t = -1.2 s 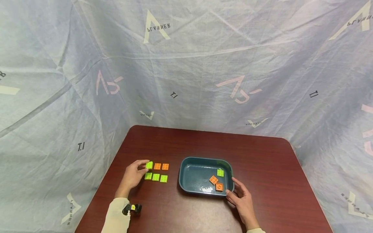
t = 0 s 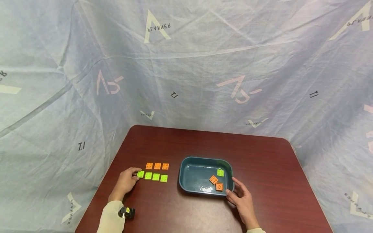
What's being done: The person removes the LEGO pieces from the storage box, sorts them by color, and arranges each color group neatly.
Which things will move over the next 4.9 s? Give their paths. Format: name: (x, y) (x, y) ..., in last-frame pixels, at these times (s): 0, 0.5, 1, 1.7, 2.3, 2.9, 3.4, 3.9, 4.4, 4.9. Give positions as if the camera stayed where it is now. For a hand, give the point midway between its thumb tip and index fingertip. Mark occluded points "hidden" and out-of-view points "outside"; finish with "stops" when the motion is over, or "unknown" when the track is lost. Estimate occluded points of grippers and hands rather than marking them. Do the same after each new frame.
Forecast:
left hand: (140, 174) (140, 176) (142, 169) (161, 160) (184, 160) (201, 165) (212, 171) (216, 179) (217, 181) (216, 182)

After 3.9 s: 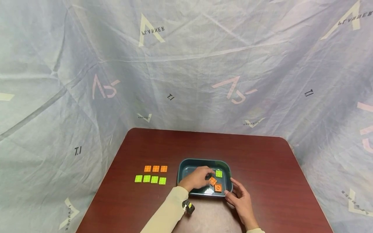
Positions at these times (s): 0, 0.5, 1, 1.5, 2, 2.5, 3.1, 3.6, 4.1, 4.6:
orange square LEGO brick: (213, 181) (212, 182) (213, 182) (211, 180) (208, 174) (196, 167) (180, 163) (162, 160) (146, 164) (139, 167)
left hand: (214, 179) (215, 182) (215, 183) (214, 181) (210, 176) (198, 168) (181, 164) (163, 162) (146, 165) (139, 167)

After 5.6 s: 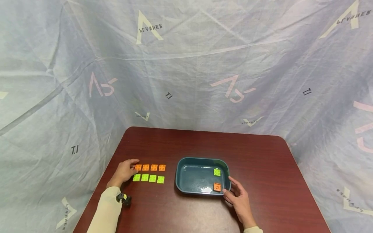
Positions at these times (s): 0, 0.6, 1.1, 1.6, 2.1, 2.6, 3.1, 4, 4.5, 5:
orange square LEGO brick: (217, 187) (217, 187) (217, 187) (217, 187) (217, 187) (217, 187) (217, 187) (218, 187) (217, 185) (215, 178)
left hand: (139, 166) (140, 160) (150, 159) (168, 161) (186, 163) (202, 169) (212, 178) (222, 188) (221, 187) (219, 180)

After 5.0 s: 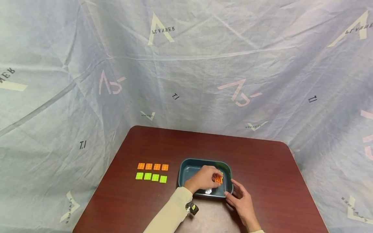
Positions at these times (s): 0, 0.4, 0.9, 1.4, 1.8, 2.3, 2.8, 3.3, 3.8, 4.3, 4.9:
orange square LEGO brick: (219, 180) (217, 173) (209, 169) (201, 165) (194, 162) (182, 158) (167, 158) (152, 159) (140, 162) (133, 165) (133, 167)
left hand: (222, 182) (219, 175) (212, 172) (203, 166) (196, 165) (183, 160) (167, 160) (151, 160) (138, 163) (133, 165) (132, 167)

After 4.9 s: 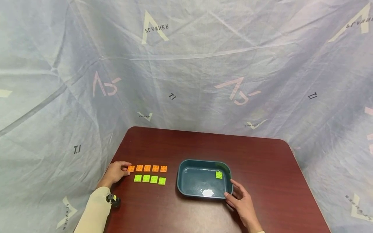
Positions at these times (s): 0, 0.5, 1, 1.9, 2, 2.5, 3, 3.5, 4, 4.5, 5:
left hand: (130, 170) (131, 168) (137, 160) (161, 157) (165, 157) (184, 157) (202, 163) (214, 168) (222, 174) (224, 177) (223, 178)

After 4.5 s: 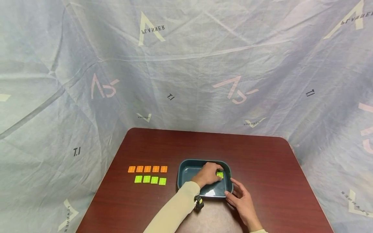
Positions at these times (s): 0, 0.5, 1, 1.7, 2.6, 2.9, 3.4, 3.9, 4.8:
lime green square LEGO brick: (220, 175) (220, 176) (222, 175) (217, 170) (196, 160) (185, 159) (167, 160) (149, 165) (131, 175)
left hand: (224, 176) (223, 177) (223, 176) (218, 171) (196, 161) (185, 160) (167, 161) (148, 165) (130, 175)

